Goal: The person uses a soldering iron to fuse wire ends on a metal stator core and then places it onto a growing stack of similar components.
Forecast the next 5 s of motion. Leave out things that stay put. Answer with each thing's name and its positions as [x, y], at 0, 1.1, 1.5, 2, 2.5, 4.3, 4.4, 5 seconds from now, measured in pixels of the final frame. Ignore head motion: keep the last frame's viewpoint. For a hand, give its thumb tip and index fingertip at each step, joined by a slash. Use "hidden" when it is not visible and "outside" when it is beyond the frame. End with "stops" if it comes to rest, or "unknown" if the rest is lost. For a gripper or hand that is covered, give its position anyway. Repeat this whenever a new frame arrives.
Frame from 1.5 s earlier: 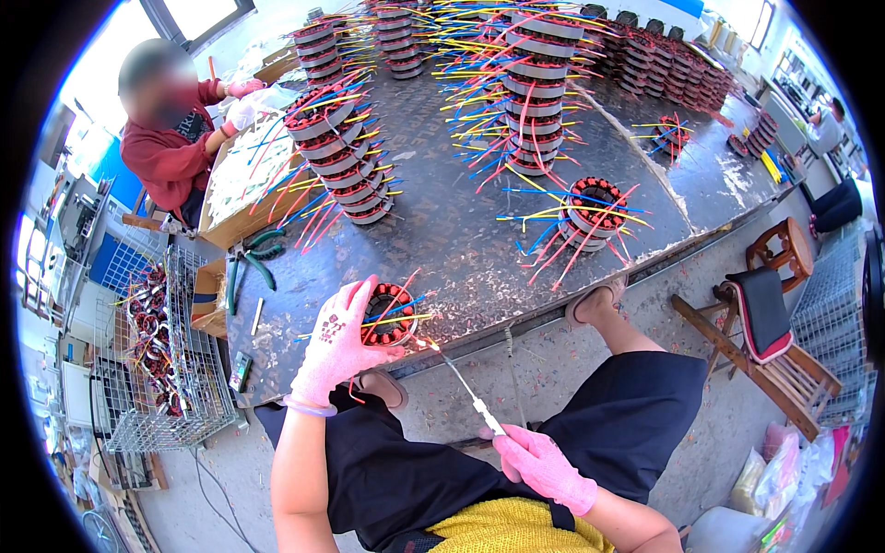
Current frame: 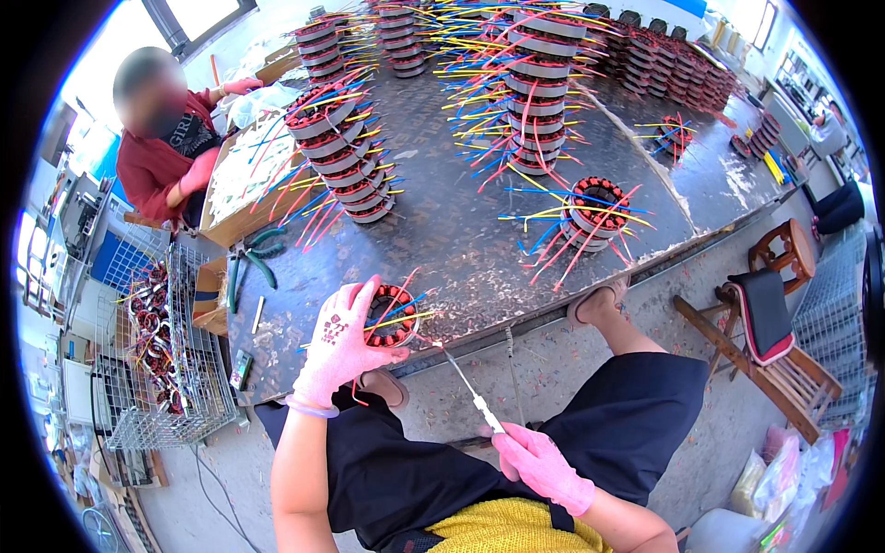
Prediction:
stator core with colored wires: [389, 317] [388, 316] [374, 302] [372, 303] [373, 304] [390, 327] stops
left hand: [401, 355]/[377, 278] [397, 352]/[373, 276] [387, 330]/[351, 262] [388, 331]/[347, 264] [388, 330]/[349, 264] [395, 366]/[390, 287] stops

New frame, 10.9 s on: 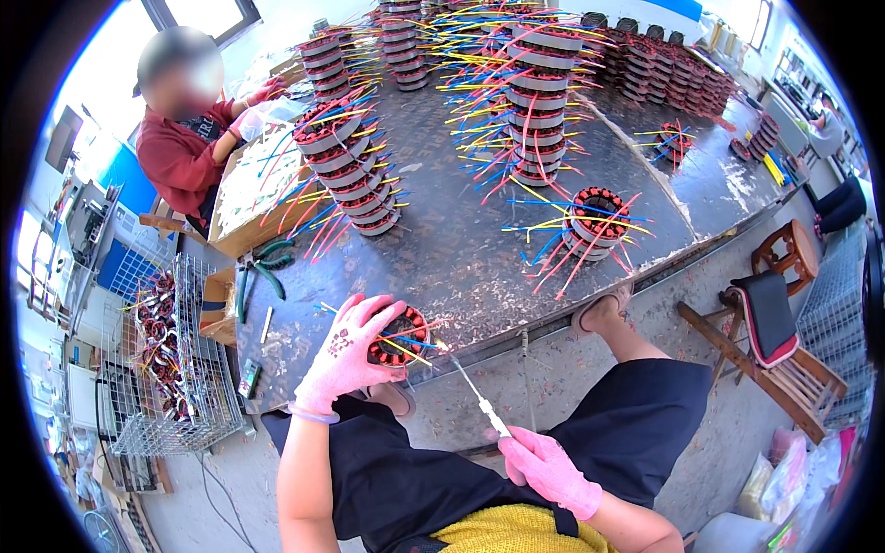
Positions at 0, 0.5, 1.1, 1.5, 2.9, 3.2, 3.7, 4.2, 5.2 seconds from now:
stator core with colored wires: [396, 336] [396, 336] [395, 337] [397, 337] [396, 337] [397, 337] [399, 336] [396, 333] [367, 321]
soldering torch with thin metal nozzle: [488, 409] [489, 410] [489, 410] [489, 408] [490, 407] [490, 407] [499, 404] [519, 395] [532, 380]
left hand: [398, 375]/[402, 304] [399, 378]/[403, 306] [401, 375]/[403, 306] [401, 375]/[402, 306] [402, 376]/[402, 306] [403, 376]/[403, 306] [403, 379]/[409, 308] [409, 371]/[393, 305] [385, 361]/[358, 294]
right hand: [505, 441]/[486, 436] [504, 440]/[487, 437] [504, 440]/[486, 437] [504, 440]/[487, 436] [505, 440]/[487, 431] [503, 441]/[487, 431] [512, 437]/[496, 431] [533, 428]/[517, 423] [542, 416]/[528, 408]

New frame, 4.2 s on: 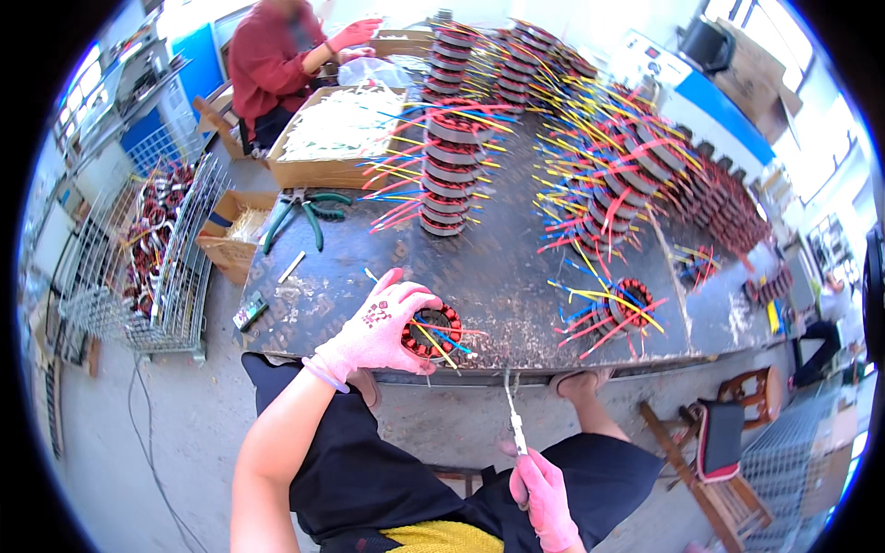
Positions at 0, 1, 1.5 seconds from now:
stator core with colored wires: [431, 330] [421, 309] [427, 329]
soldering torch with thin metal nozzle: [517, 426] [537, 415] [506, 428]
left hand: [428, 370]/[441, 304] [426, 352]/[419, 281] [423, 370]/[436, 304]
right hand: [522, 458]/[503, 450] [539, 449]/[521, 439] [512, 463]/[496, 451]

